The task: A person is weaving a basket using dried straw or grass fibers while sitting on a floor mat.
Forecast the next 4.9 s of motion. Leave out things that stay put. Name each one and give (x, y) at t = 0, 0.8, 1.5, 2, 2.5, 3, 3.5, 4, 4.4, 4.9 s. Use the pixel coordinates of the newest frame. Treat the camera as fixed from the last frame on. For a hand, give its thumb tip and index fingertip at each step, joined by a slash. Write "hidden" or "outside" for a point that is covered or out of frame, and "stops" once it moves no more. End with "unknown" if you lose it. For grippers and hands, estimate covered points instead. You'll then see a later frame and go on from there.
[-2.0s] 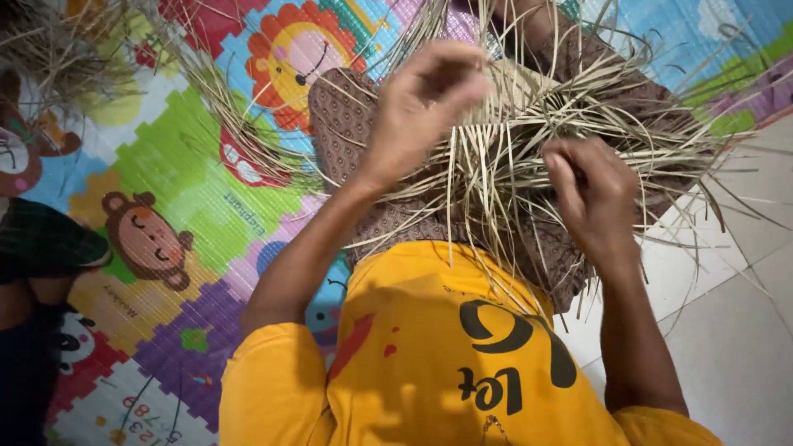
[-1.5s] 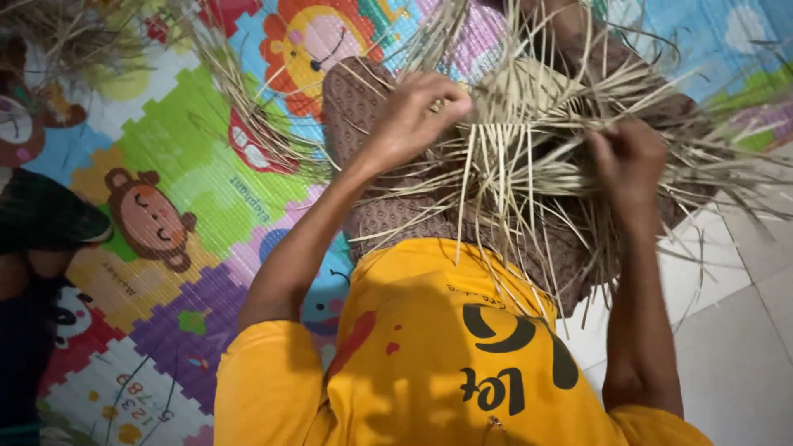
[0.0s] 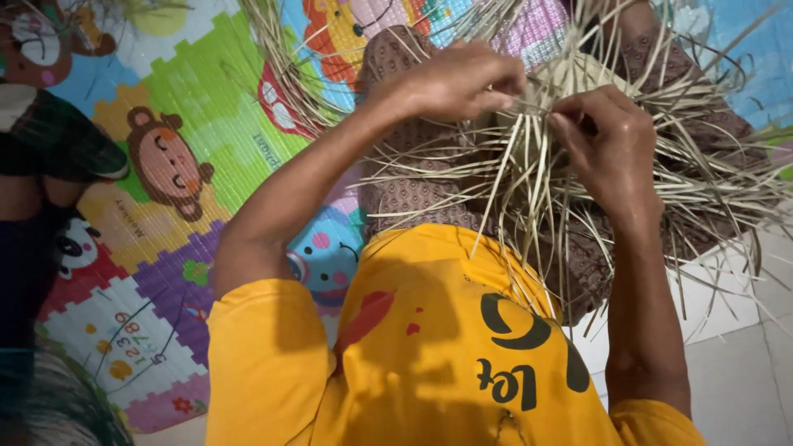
partly woven straw basket with loose strands: (564, 97) (536, 100) (548, 97) (562, 99) (570, 94) (580, 101) (594, 98) (599, 99) (601, 96) (606, 91)
left hand: (504, 100)/(501, 101) (391, 92)/(381, 98) (369, 85)/(366, 91) (342, 84)/(338, 87) (530, 92)/(518, 84) (537, 100)/(529, 96) (561, 111)/(557, 70) (559, 105)/(551, 86) (561, 113)/(549, 99) (556, 113)/(549, 99)
right hand: (557, 120)/(560, 114) (562, 114)/(570, 106) (570, 114)/(578, 108) (565, 118)/(568, 116) (565, 119)/(568, 118) (600, 123)/(606, 123) (595, 127)/(602, 129) (581, 130)/(585, 126) (561, 169)/(591, 99) (587, 112)/(588, 108)

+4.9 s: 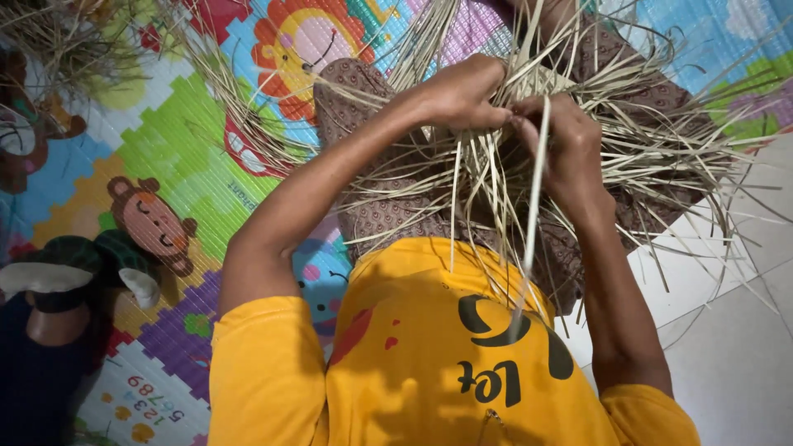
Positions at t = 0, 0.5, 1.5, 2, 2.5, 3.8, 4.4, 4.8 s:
partly woven straw basket with loose strands: (535, 89) (533, 91) (537, 93) (538, 95) (539, 99) (551, 114) (564, 106) (551, 106)
left hand: (497, 117)/(487, 105) (497, 114)/(490, 101) (510, 123)/(506, 113) (518, 121)/(500, 107) (507, 119)/(510, 116) (522, 107)/(516, 101) (528, 108)/(522, 100) (516, 109)/(510, 106)
right hand: (522, 112)/(521, 107) (514, 126)/(519, 130) (531, 120)/(538, 113) (525, 127)/(524, 127) (573, 93)/(580, 100) (717, 192)/(736, 181) (752, 225)/(762, 198) (743, 222)/(742, 228)

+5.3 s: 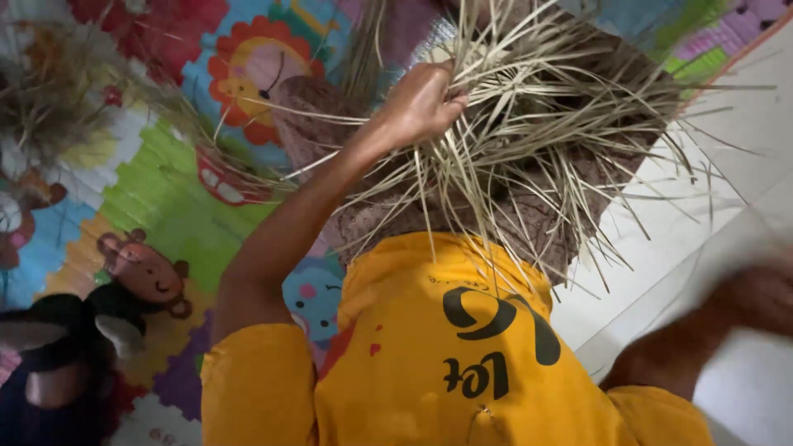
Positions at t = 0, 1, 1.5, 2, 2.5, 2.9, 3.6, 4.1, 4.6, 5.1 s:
partly woven straw basket with loose strands: (486, 89) (481, 103) (475, 97) (470, 96) (467, 100) (472, 92) (479, 84) (467, 87) (465, 85) (461, 85)
left hand: (460, 100)/(451, 99) (448, 119)/(426, 119) (445, 121)/(432, 120) (444, 120)/(420, 127) (442, 125)/(424, 129) (452, 122)/(434, 128) (443, 116)/(435, 114) (451, 117)/(444, 104) (444, 118)/(444, 116) (452, 119)/(445, 114)
right hand: outside (483, 139)/(482, 129) (475, 140)/(478, 110) (470, 138)/(464, 111) (486, 99)/(490, 90) (449, 120)/(457, 106) (450, 128)/(452, 124) (460, 110)/(463, 94) (461, 114)/(461, 106) (462, 104)/(461, 97)

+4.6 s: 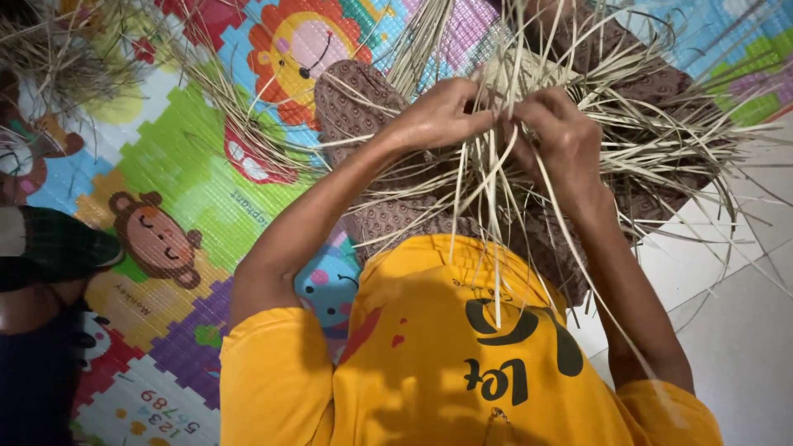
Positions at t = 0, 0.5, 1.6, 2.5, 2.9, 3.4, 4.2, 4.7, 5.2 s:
partly woven straw basket with loose strands: (520, 89) (516, 88) (521, 94) (527, 96) (532, 100) (537, 102) (547, 107) (549, 107) (539, 102)
left hand: (492, 119)/(489, 117) (501, 122)/(492, 115) (512, 121)/(506, 114) (507, 122)/(508, 112) (511, 112)/(505, 113) (507, 121)/(508, 122) (534, 113)/(520, 96) (532, 100)/(483, 119) (512, 56)/(493, 102)
right hand: (512, 119)/(512, 110) (514, 108)/(513, 101) (521, 112)/(523, 110) (536, 125)/(550, 103) (512, 145)/(515, 133) (521, 159)/(513, 143) (489, 193)/(486, 185) (569, 172)/(590, 170) (578, 176)/(567, 164)

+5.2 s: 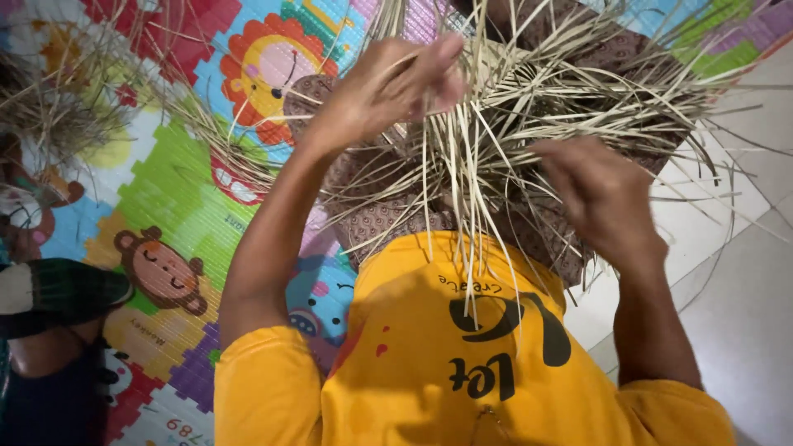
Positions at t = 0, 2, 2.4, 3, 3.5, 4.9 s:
left hand: (448, 48)/(451, 95) (523, 204)/(504, 205) (446, 106)/(437, 104) (450, 114)/(433, 116) (449, 111)/(439, 115) (445, 110)/(444, 115)
right hand: (550, 157)/(538, 147) (521, 227)/(513, 154) (496, 147)/(487, 138) (493, 141)/(485, 134) (475, 165)/(465, 158) (462, 100)/(466, 76)

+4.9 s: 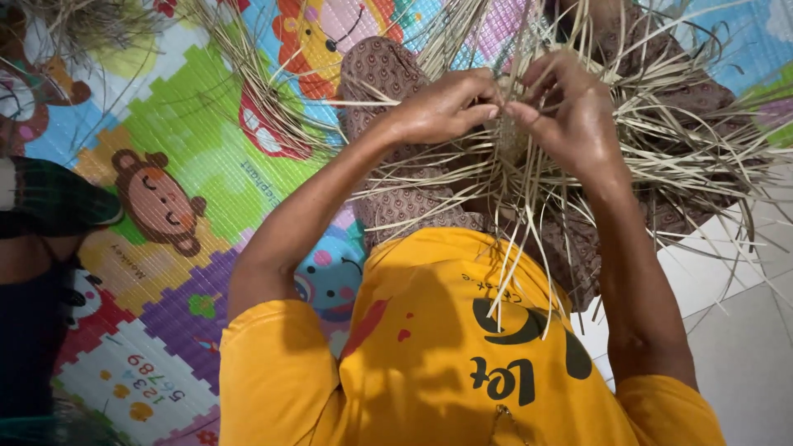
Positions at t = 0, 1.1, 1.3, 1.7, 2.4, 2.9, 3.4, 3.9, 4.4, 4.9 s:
left hand: (493, 109)/(490, 114) (496, 107)/(491, 112) (501, 109)/(492, 113) (508, 109)/(505, 107) (508, 111)/(497, 119) (519, 112)/(512, 103) (512, 107)/(497, 110) (524, 110)/(519, 101) (515, 113)/(514, 118) (516, 107)/(512, 110)
right hand: (518, 103)/(531, 79) (504, 117)/(510, 121) (513, 112)/(516, 112) (525, 98)/(538, 82) (523, 111)/(527, 109) (530, 97)/(538, 88) (524, 109)/(527, 115) (536, 93)/(542, 87) (540, 97)/(539, 104) (537, 105)/(535, 122)

